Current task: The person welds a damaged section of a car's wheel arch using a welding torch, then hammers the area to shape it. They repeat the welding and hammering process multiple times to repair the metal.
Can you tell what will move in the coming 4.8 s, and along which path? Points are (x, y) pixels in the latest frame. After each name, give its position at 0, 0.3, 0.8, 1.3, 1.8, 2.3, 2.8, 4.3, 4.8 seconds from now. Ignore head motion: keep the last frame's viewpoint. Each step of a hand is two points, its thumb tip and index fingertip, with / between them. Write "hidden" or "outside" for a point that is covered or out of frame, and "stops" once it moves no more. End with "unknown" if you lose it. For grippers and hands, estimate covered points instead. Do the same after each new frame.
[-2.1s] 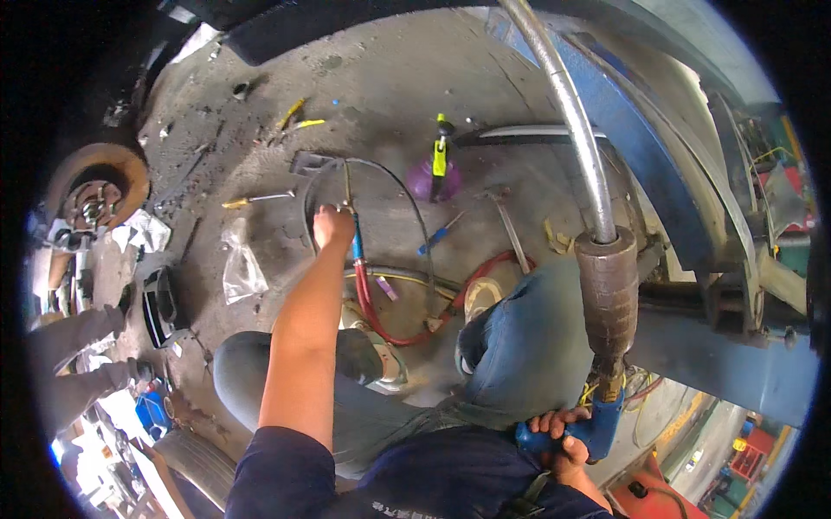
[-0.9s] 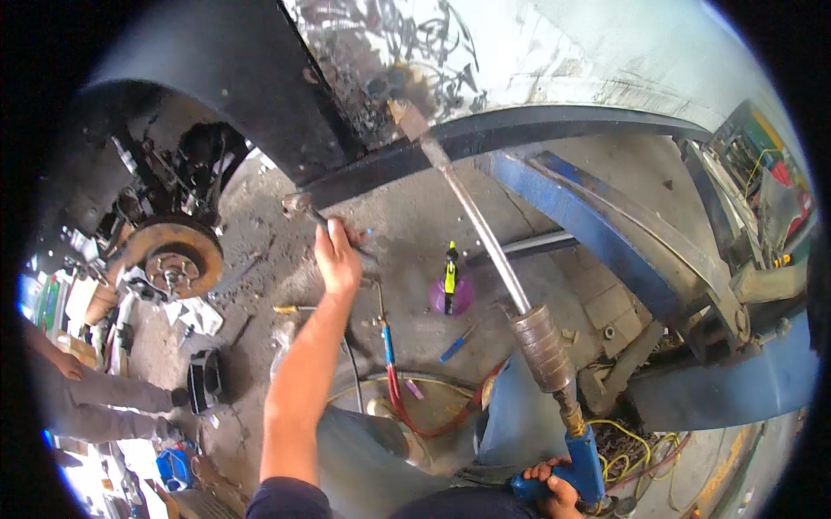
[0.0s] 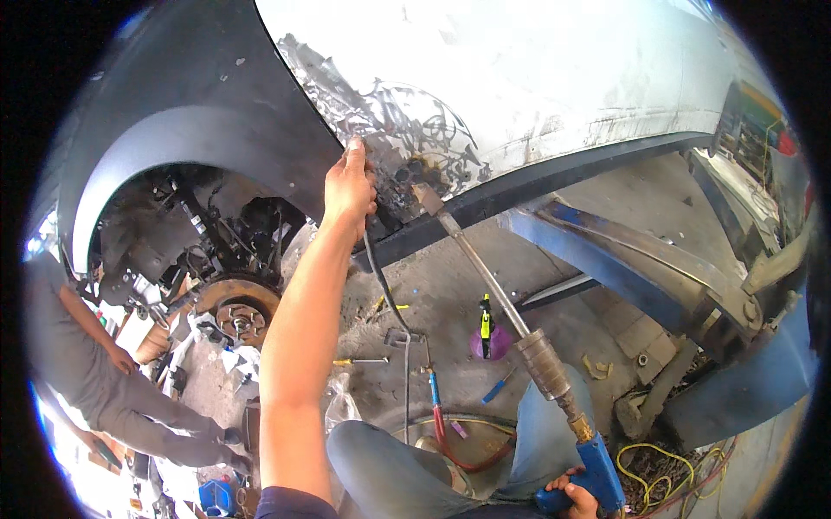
ground clamp with black cable: (356, 151) (351, 139) stops
left hand: (356, 141)/(370, 165) (353, 134)/(368, 154) (358, 132)/(371, 150) (355, 130)/(352, 159) (355, 130)/(342, 158) (358, 126)/(337, 151) (361, 131)/(338, 153) (520, 291)/(538, 308) (533, 332)/(538, 328)

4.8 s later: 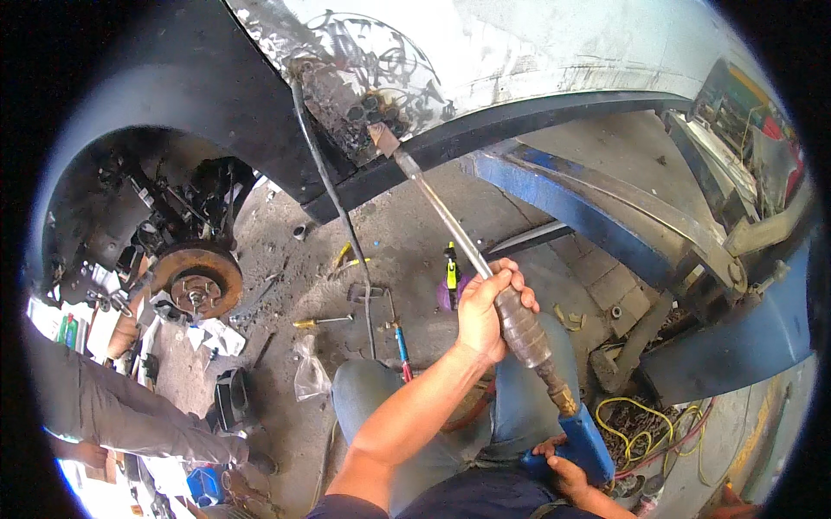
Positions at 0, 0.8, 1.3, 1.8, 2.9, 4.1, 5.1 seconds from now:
slide hammer welding gun with blue grip: (518, 322) (533, 322) (537, 322) (530, 314) (544, 317) (533, 325) (529, 320)
left hand: (508, 281)/(513, 276) (523, 271)/(530, 271) unknown
right hand: (546, 463)/(549, 444) (565, 465)/(571, 441) (565, 464)/(571, 440) (564, 461)/(569, 436) (583, 455)/(580, 437) (571, 462)/(573, 439) (576, 455)/(575, 435)

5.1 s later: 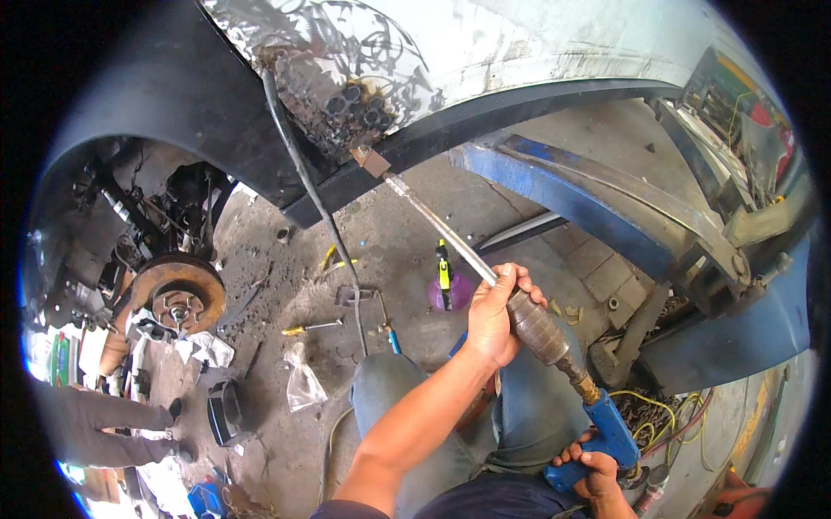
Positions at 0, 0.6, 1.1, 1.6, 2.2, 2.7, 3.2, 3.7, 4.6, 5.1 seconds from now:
slide hammer welding gun with blue grip: (534, 323) (531, 323) (525, 317) (499, 359) (548, 323) (539, 316) (538, 317) (513, 288) (547, 321) (535, 320)
left hand: (506, 265)/(519, 273) (504, 265)/(517, 275) (490, 247)/(509, 254) (457, 300)/(462, 315) (528, 259)/(542, 271) (519, 252)/(531, 263) (517, 254)/(530, 265) (482, 214)/(506, 229) (525, 260)/(539, 272) (508, 253)/(526, 265)
right hand: (586, 458)/(583, 436) (583, 456)/(582, 436) (584, 459)/(579, 430) (547, 485)/(553, 470) (583, 463)/(584, 441) (578, 461)/(579, 438) (578, 461)/(578, 438) (577, 462)/(575, 435) (582, 465)/(583, 443) (574, 465)/(576, 440)

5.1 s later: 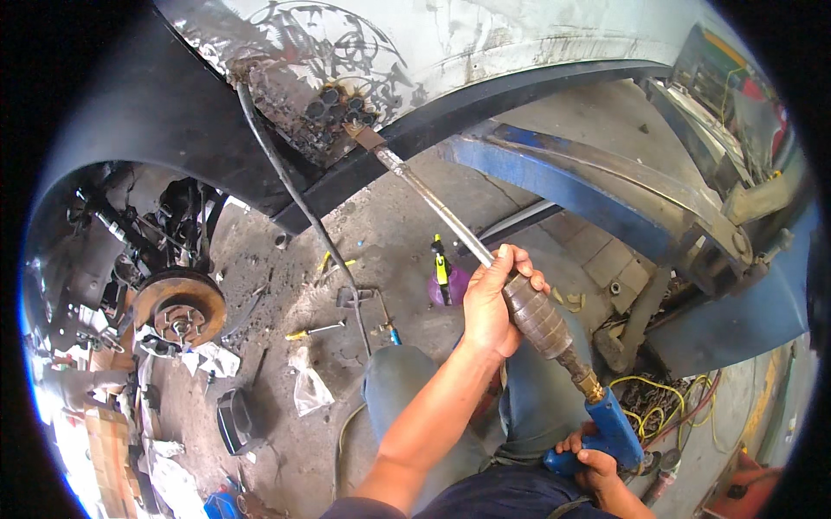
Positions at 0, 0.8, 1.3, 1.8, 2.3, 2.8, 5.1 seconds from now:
slide hammer welding gun with blue grip: (532, 311) (507, 345) (545, 317) (533, 318) (520, 327) (496, 339) (514, 328)
left hand: (499, 245)/(519, 257) (459, 285)/(471, 290) (513, 256)/(528, 264) unknown
right hand: (581, 456)/(582, 430) (557, 476)/(561, 458) (592, 457)/(591, 429) (584, 458)/(584, 432) (571, 473)/(574, 446) (554, 488)/(562, 478) (558, 478)/(568, 458)

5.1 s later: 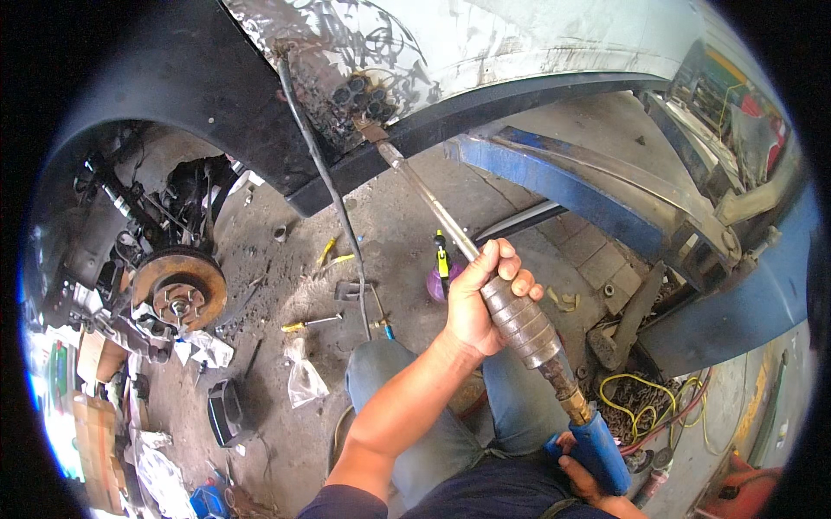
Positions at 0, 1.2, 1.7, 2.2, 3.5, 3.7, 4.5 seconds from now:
slide hammer welding gun with blue grip: (515, 315) (516, 326) (508, 325) (505, 322) (517, 310) (522, 298) (519, 300)
right hand: (560, 462)/(568, 443) (564, 463)/(568, 444) (562, 462)/(567, 442) (558, 469)/(565, 451) (577, 463)/(578, 440) (592, 455)/(588, 431) (588, 448)/(582, 426)

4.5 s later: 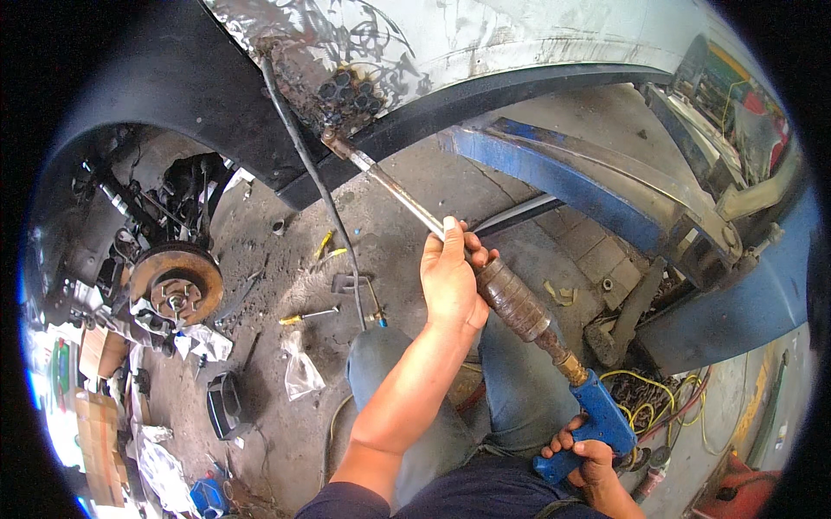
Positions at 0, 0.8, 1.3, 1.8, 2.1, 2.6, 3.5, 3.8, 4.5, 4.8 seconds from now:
slide hammer welding gun with blue grip: (508, 295) (508, 294) (508, 293) (496, 282) (526, 326) (539, 295) (526, 283) (513, 272) (527, 312) (525, 306)
left hand: (447, 220)/(461, 228) (448, 221)/(461, 229) (449, 220)/(461, 227) (422, 193)/(436, 201) (485, 242)/(498, 264) (487, 215)/(510, 231) (466, 205)/(491, 220) (445, 175)/(471, 189) (450, 224)/(494, 249) (451, 220)/(492, 240)

